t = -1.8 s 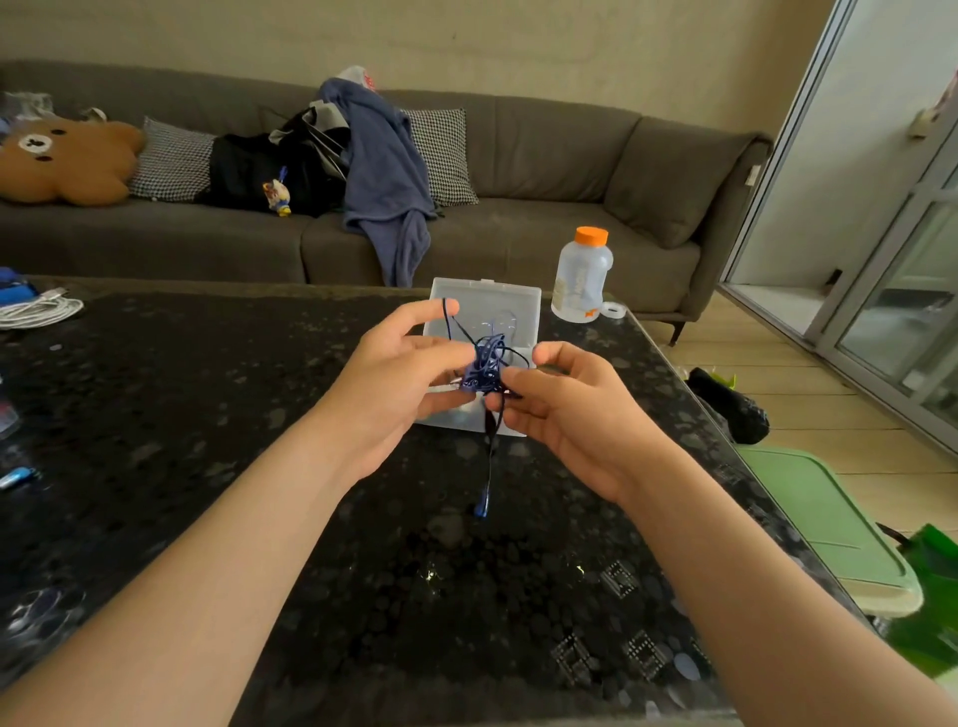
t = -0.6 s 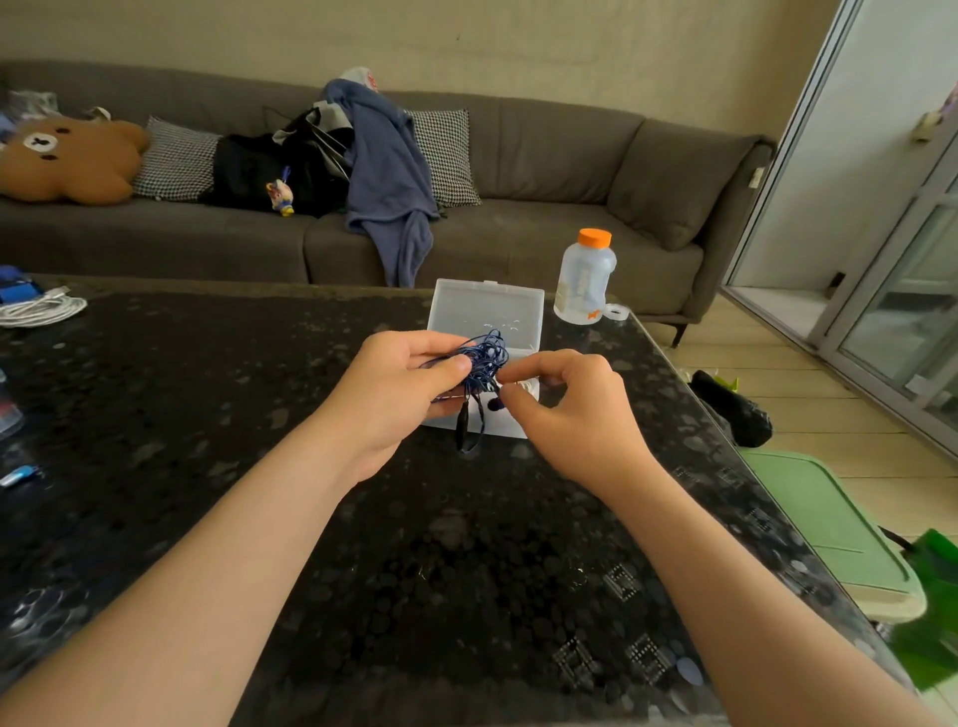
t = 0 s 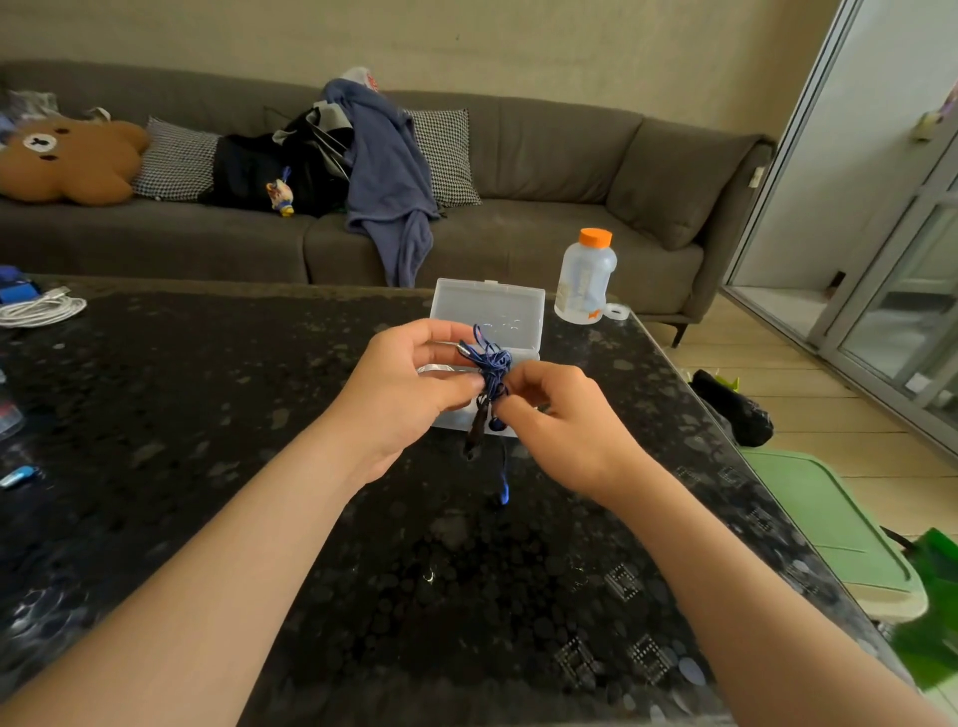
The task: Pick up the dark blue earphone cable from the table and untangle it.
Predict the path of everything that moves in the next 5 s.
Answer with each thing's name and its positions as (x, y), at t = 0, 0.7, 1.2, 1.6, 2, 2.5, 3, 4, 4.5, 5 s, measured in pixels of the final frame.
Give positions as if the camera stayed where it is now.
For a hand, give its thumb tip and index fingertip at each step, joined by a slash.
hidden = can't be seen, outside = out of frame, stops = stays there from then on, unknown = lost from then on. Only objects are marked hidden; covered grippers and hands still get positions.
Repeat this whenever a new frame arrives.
dark blue earphone cable: (489, 370) (479, 353) (439, 379) (492, 392) (491, 398) (495, 384) (492, 373) (482, 389) (483, 380) (475, 375)
left hand: (475, 384)/(480, 338) (471, 375)/(462, 336) (420, 348)/(428, 319) (469, 380)/(480, 329) (474, 382)/(487, 323) (468, 349)/(483, 360) (495, 394)/(476, 358) (476, 381)/(478, 368) (473, 373)/(477, 358) (460, 359)/(472, 336)
right hand: (506, 399)/(495, 409) (481, 363)/(496, 401) (529, 396)/(547, 403) (523, 397)/(495, 402) (505, 372)/(499, 380) (521, 366)/(520, 370) (524, 364)/(521, 355) (510, 387)/(511, 383) (504, 382)/(494, 360) (494, 385)/(500, 379)

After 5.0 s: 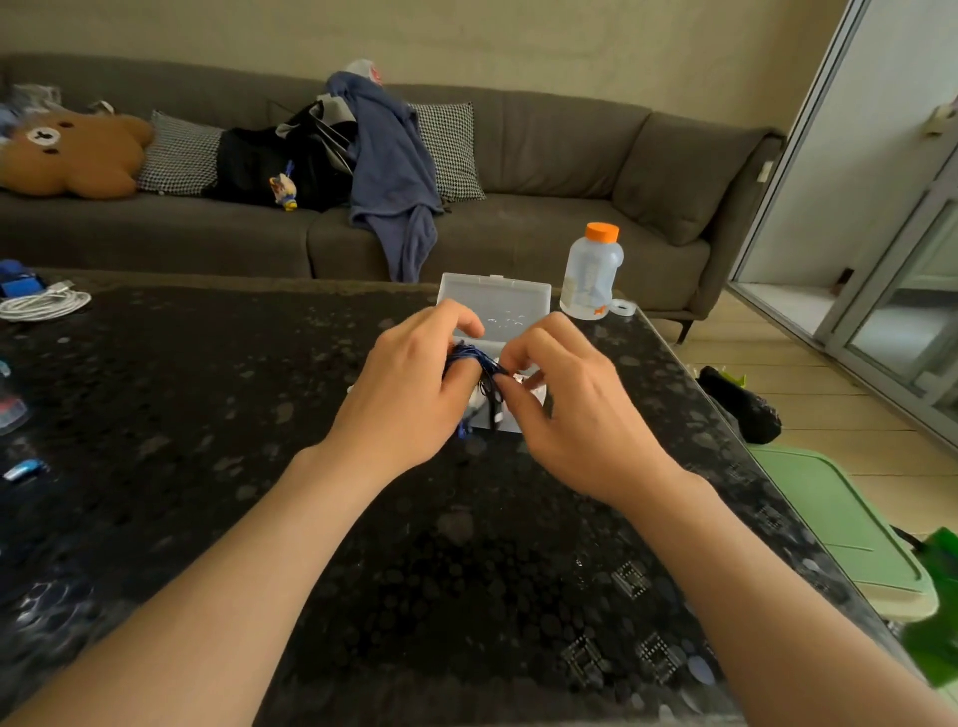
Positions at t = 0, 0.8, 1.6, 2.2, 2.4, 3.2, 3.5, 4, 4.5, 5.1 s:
dark blue earphone cable: (482, 370) (488, 382) (484, 375) (500, 369) (503, 372) (499, 371) (472, 374) (477, 367) (473, 379) (492, 398)
left hand: (466, 354)/(479, 331) (484, 360)/(502, 340) (476, 384)/(488, 343) (486, 363)/(502, 343) (493, 364)/(505, 341) (499, 379)/(502, 336) (499, 393)/(478, 349) (481, 370)/(480, 347) (485, 386)/(480, 362) (483, 376)/(483, 371)
right hand: (501, 380)/(508, 375) (504, 376)/(503, 378) (500, 378)/(507, 364) (513, 379)/(521, 354) (515, 390)/(524, 347) (523, 368)/(518, 399) (498, 375)/(504, 378) (509, 372)/(498, 378) (499, 378)/(490, 358) (510, 374)/(508, 366)

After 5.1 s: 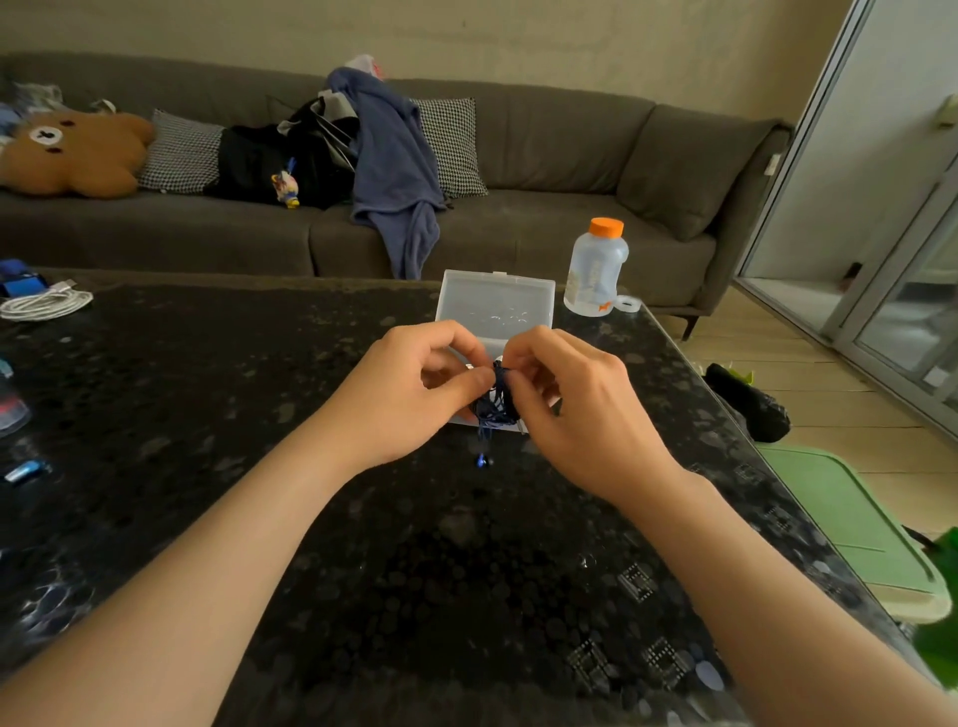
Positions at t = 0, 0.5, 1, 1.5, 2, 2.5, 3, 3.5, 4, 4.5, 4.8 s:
dark blue earphone cable: (495, 397) (489, 381) (489, 387) (504, 390) (512, 372) (507, 377) (497, 381) (502, 389) (482, 420) (510, 371) (519, 413)
left hand: (486, 375)/(487, 370) (466, 335)/(475, 338) (478, 351)/(491, 347) (479, 353)/(488, 361) (452, 358)/(470, 353) (483, 359)/(496, 378) (478, 360)/(492, 382) (494, 368)/(487, 368) (488, 372)/(486, 391) (470, 375)/(467, 411) (495, 364)/(463, 402)
right hand: (514, 373)/(512, 364) (507, 380)/(509, 379) (495, 412)/(508, 391) (519, 382)/(528, 375) (539, 336)/(520, 363) (538, 341)/(520, 367) (520, 360)/(508, 354) (528, 357)/(520, 348) (497, 390)/(495, 374) (554, 339)/(549, 342) (534, 367)/(521, 356)

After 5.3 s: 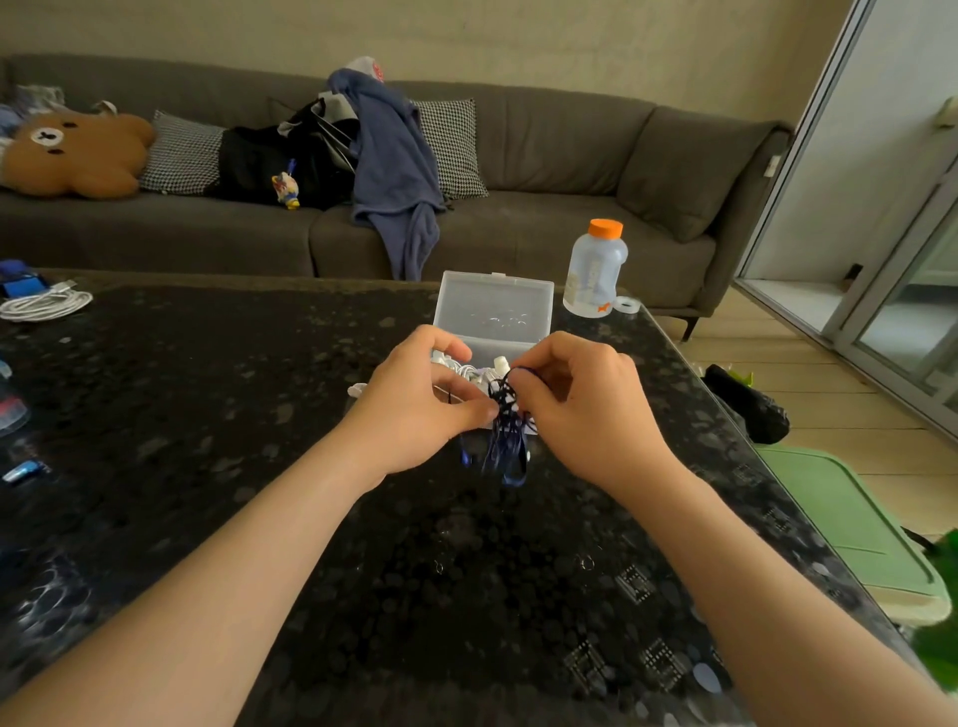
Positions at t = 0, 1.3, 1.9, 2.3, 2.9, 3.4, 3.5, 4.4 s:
dark blue earphone cable: (507, 415) (468, 368) (466, 376) (456, 371) (465, 377) (476, 392) (476, 386) (490, 384)
left hand: (498, 411)/(473, 358) (434, 345)/(465, 358) (440, 338)/(470, 349) (426, 321)/(456, 341) (444, 327)/(471, 342) (456, 342)/(481, 379) (448, 340)/(470, 358) (478, 372)/(496, 357)
right hand: (519, 374)/(517, 373) (586, 304)/(593, 370) (524, 365)/(531, 364) (599, 366)/(586, 344) (503, 386)/(477, 411) (500, 382)/(492, 420) (497, 376)/(492, 414) (507, 375)/(502, 400)

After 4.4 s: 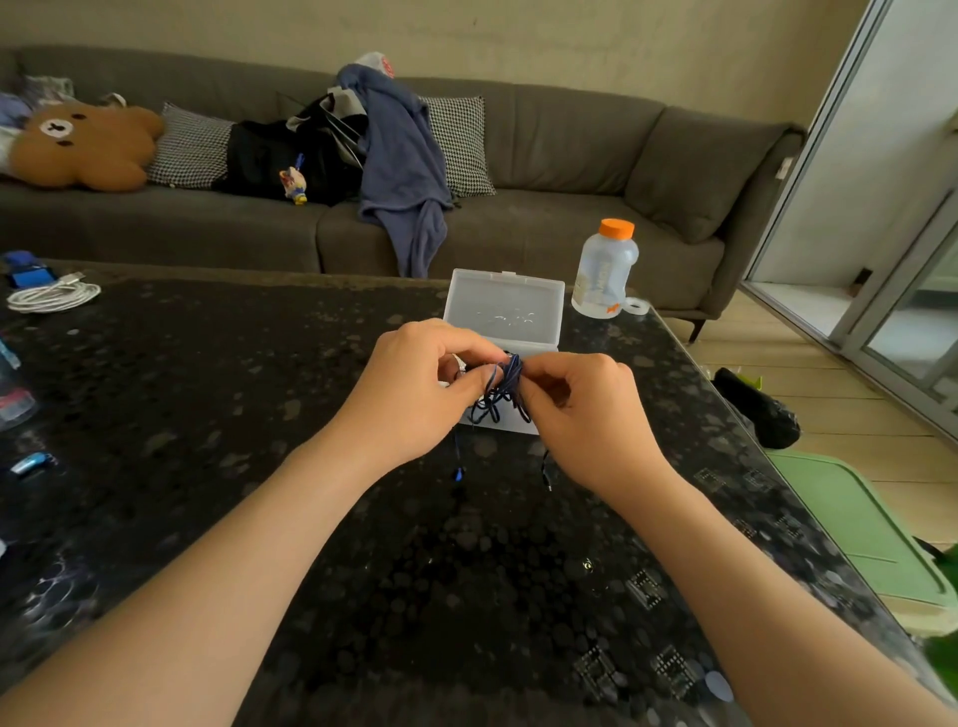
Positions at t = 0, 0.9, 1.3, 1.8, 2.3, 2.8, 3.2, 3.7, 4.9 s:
dark blue earphone cable: (503, 384) (504, 369) (510, 370) (498, 370) (504, 371) (529, 393) (551, 370) (519, 392) (518, 390)
left hand: (491, 371)/(509, 357) (490, 354)/(491, 350) (486, 342)/(483, 339) (470, 323)/(477, 363) (472, 298)/(488, 334) (460, 297)/(471, 322) (432, 286)/(435, 342) (458, 369)/(460, 381) (498, 372)/(502, 377)
right hand: (520, 375)/(514, 400) (532, 341)/(511, 382) (528, 348)/(512, 361) (527, 361)/(510, 366) (541, 368)/(525, 396) (555, 384)/(533, 394) (586, 361)/(547, 355) (545, 352)/(530, 372) (532, 373)/(516, 385)

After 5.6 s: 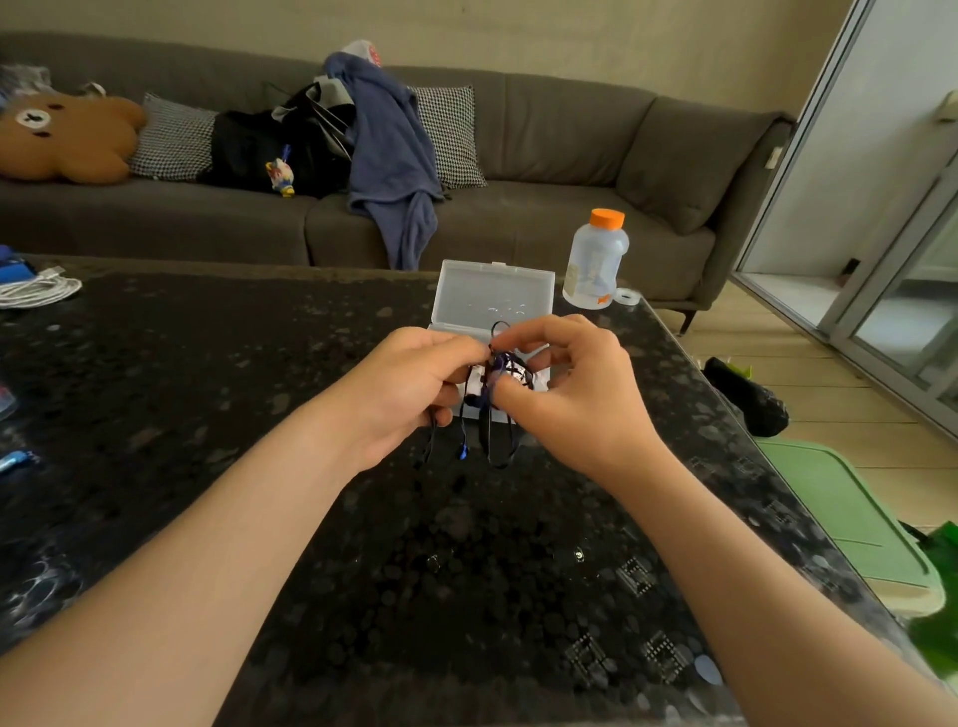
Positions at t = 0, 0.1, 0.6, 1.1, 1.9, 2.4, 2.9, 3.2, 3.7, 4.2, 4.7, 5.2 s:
dark blue earphone cable: (498, 378) (495, 377) (494, 373) (491, 391) (504, 368) (472, 386) (469, 391) (446, 397) (447, 395) (482, 370) (487, 362) (467, 355)
left hand: (484, 351)/(499, 375) (482, 350)/(493, 367) (457, 357)/(493, 357) (496, 364)/(504, 372) (461, 360)/(454, 405) (424, 336)/(436, 394) (426, 364)/(439, 406) (406, 390)/(420, 411) (453, 398)/(431, 392) (483, 385)/(455, 362) (493, 406)/(499, 331) (454, 338)/(456, 302)
right hand: (493, 375)/(495, 347) (513, 378)/(504, 350) (527, 365)/(502, 334) (515, 364)/(501, 356) (538, 353)/(542, 355) (506, 387)/(506, 364) (560, 316)/(529, 354) (604, 297)/(576, 309) (552, 400)/(547, 434) (493, 418)/(496, 445) (516, 376)/(498, 370) (489, 395)/(499, 372)

